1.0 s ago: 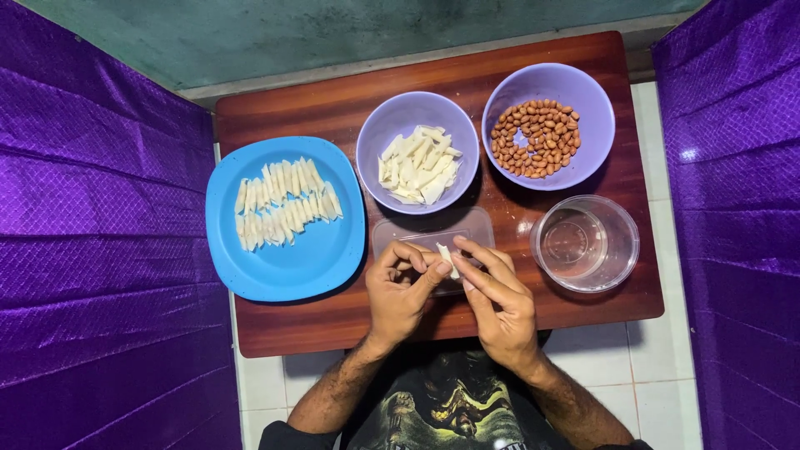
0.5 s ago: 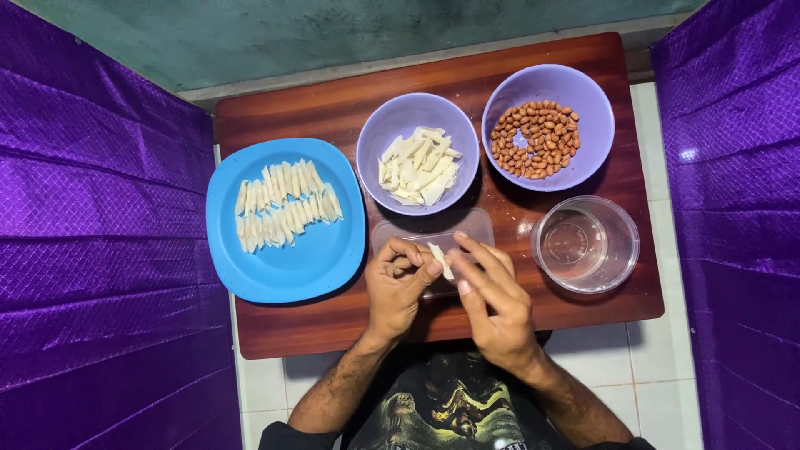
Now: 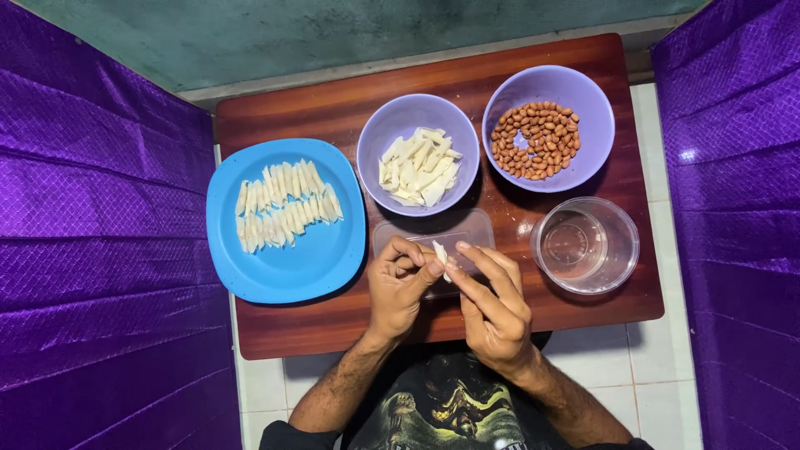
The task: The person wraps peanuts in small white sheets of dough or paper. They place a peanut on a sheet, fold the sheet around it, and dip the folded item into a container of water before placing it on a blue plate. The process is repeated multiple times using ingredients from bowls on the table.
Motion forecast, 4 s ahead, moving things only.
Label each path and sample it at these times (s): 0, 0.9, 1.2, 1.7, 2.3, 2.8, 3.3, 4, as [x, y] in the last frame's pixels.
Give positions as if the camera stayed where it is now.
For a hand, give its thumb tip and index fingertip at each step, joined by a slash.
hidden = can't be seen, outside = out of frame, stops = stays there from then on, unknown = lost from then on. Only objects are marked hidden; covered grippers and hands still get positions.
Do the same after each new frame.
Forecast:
right hand: [460, 291]/[446, 268] [457, 290]/[446, 267] [468, 286]/[462, 261] [463, 294]/[468, 272] [466, 285]/[473, 263] [466, 294]/[472, 277] [465, 287]/[468, 279] [467, 285]/[474, 274]

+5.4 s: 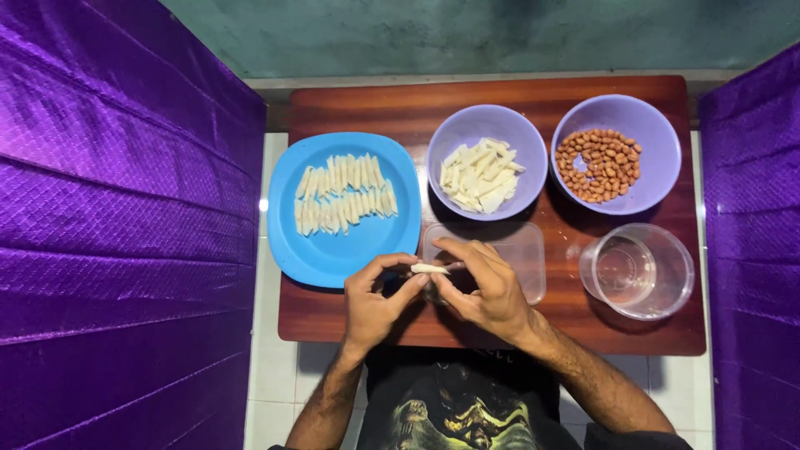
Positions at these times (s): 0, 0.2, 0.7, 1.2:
white folded dough wrap: [429, 269] [413, 257] [393, 203] [390, 189]
left hand: [428, 278]/[415, 261] [408, 266]/[399, 249] [387, 205]/[394, 194] [389, 182]/[391, 174]
right hand: [434, 271]/[433, 242] [416, 262]/[414, 237] [396, 210]/[401, 212] [399, 204]/[396, 195]

